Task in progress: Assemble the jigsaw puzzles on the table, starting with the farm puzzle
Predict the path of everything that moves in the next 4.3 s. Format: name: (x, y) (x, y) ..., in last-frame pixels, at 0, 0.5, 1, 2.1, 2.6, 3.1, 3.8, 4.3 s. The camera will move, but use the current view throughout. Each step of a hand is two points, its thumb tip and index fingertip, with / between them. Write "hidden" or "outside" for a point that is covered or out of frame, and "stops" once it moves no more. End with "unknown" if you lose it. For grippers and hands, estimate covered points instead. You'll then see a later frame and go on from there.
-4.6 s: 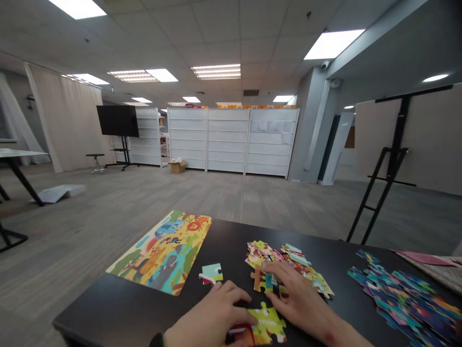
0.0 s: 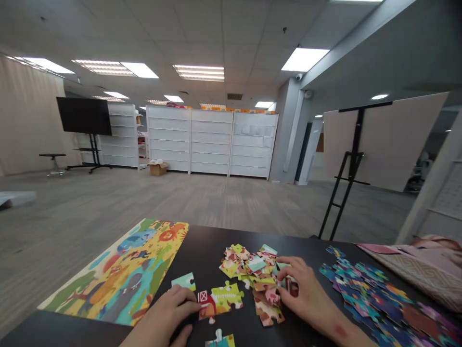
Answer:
red barn and green fence puzzle section: (219, 301) (233, 302) (229, 303) (220, 307) (225, 304) (220, 306) (229, 309) (229, 309)
red barn window puzzle piece: hidden (281, 272) (209, 293) (202, 307) (203, 305) (196, 309) (192, 317) (193, 321)
left hand: (183, 327)/(204, 316) (193, 332)/(221, 317) (210, 293)/(207, 282) (207, 316)/(207, 311) (191, 332)/(206, 290) (189, 322)/(209, 302) (180, 326)/(201, 310) (179, 333)/(201, 300)
right hand: (281, 287)/(279, 287) (296, 273)/(291, 268) (229, 306)/(220, 295) (226, 321)/(216, 317) (229, 323)/(217, 311) (226, 319)/(218, 318) (274, 260)/(267, 252) (263, 249)/(261, 243)

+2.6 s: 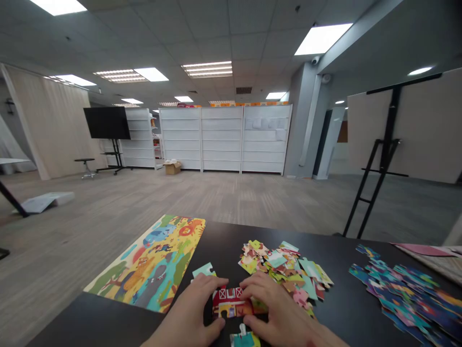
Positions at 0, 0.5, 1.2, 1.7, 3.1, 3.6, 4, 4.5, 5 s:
red barn window puzzle piece: (224, 300) (218, 303) (214, 311) (216, 315) (214, 316) stops
sky and barn roof puzzle piece: hidden hidden (290, 250) (283, 251) (215, 287) stops
left hand: (215, 325)/(227, 285) (212, 315)/(230, 297) (204, 318)/(224, 305) (204, 325)/(223, 295) (201, 332)/(212, 313) (200, 336)/(206, 317) (186, 289)/(198, 267) (197, 277)/(210, 263) (203, 267)/(210, 257)
right hand: (252, 319)/(239, 307) (250, 315)/(241, 314) (295, 258)/(287, 250) (284, 247)/(281, 240) (220, 289)/(211, 287) (228, 263)/(220, 267) (269, 285)/(262, 288) (269, 296)/(261, 302) (268, 291)/(262, 300)

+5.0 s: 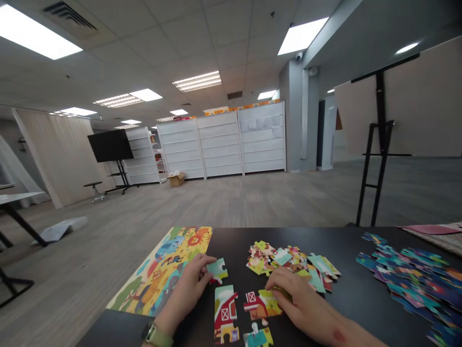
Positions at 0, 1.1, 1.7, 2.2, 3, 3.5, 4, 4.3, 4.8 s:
red barn and green fence puzzle section: (263, 305) (257, 309) (256, 309) (272, 312) (279, 313) (280, 315) (279, 321) (278, 325) (237, 332)
red barn window puzzle piece: (226, 320) (226, 320) (227, 313) (222, 307) (222, 307) hidden hidden hidden (214, 306)
pale blue and green puzzle piece: (217, 270) (248, 285) (248, 285) (264, 286) (265, 285) (265, 286) (259, 291) (259, 293) hidden
sky and barn roof puzzle piece: (224, 294) hidden (225, 291) (225, 284) (225, 284) (220, 288) (220, 288) (220, 288) (216, 283)
orange and red barn door puzzle piece: hidden hidden hidden hidden hidden hidden hidden (305, 258) (251, 288)
left hand: (213, 274)/(218, 263) (232, 281)/(243, 285) (225, 303)/(230, 293) (224, 306)/(233, 289) (223, 309)/(233, 291) (258, 340)/(266, 311) (269, 343)/(266, 329) (253, 329)/(261, 321) (213, 321)/(223, 292)
right hand: (275, 289)/(270, 298) (268, 314)/(249, 305) (263, 321)/(247, 307) (282, 306)/(267, 291) (303, 276)/(288, 261) (312, 267)/(296, 257) (321, 261)/(319, 263) (310, 268)/(297, 252) (254, 290)/(259, 282)

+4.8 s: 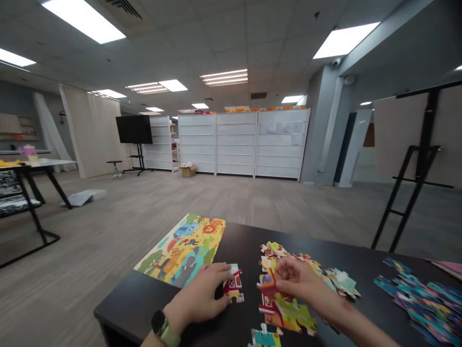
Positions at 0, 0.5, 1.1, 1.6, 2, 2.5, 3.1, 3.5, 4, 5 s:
red barn and green fence puzzle section: (287, 313) (287, 313) (287, 313) (287, 313) (287, 313) (287, 313) (287, 313) (268, 299) (279, 297) (283, 299)
orange and red barn door puzzle piece: (269, 281) (231, 304) (235, 310) (231, 312) (230, 312) (230, 307) (251, 277) (248, 300) (254, 302) (246, 308)
left hand: (228, 302)/(238, 279) (221, 289)/(235, 281) (221, 293)/(234, 280) (225, 293)/(235, 280) (225, 292)/(234, 281) (224, 289)/(234, 281) (220, 285)/(233, 280) (242, 320)/(254, 300) (251, 318)/(258, 314) (237, 293)/(246, 299)
right hand: (273, 283)/(276, 278) (243, 307)/(241, 306) (250, 312)/(245, 305) (244, 330)/(237, 319) (248, 332)/(237, 317) (241, 324)/(238, 311) (262, 284)/(257, 289) (278, 301)/(266, 304) (297, 327)/(277, 316) (297, 314)/(285, 312)

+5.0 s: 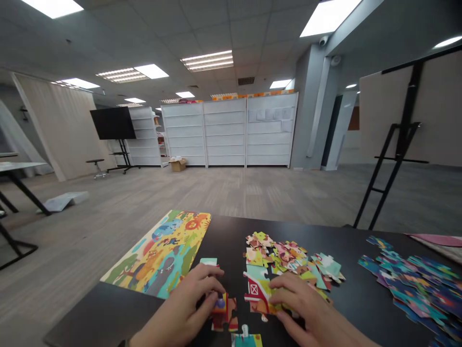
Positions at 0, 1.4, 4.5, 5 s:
red barn and green fence puzzle section: (263, 297) (272, 300) (256, 286) (258, 289)
pale blue and green puzzle piece: (256, 273) (258, 274) (250, 266) (242, 270)
brown animal puzzle piece: hidden (295, 264) (252, 307) hidden
left hand: (214, 296)/(225, 301) (225, 315)/(227, 312) unknown
right hand: (279, 311)/(267, 309) (296, 267)/(294, 259) (282, 314)/(263, 300) (271, 280)/(252, 267)

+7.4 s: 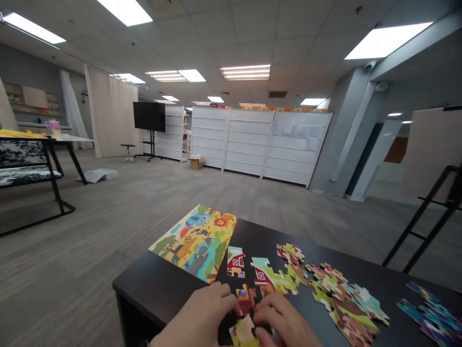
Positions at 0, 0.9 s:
orange and red barn door puzzle piece: (245, 299) (242, 289)
yellow-green puzzle piece: (244, 333) (234, 326)

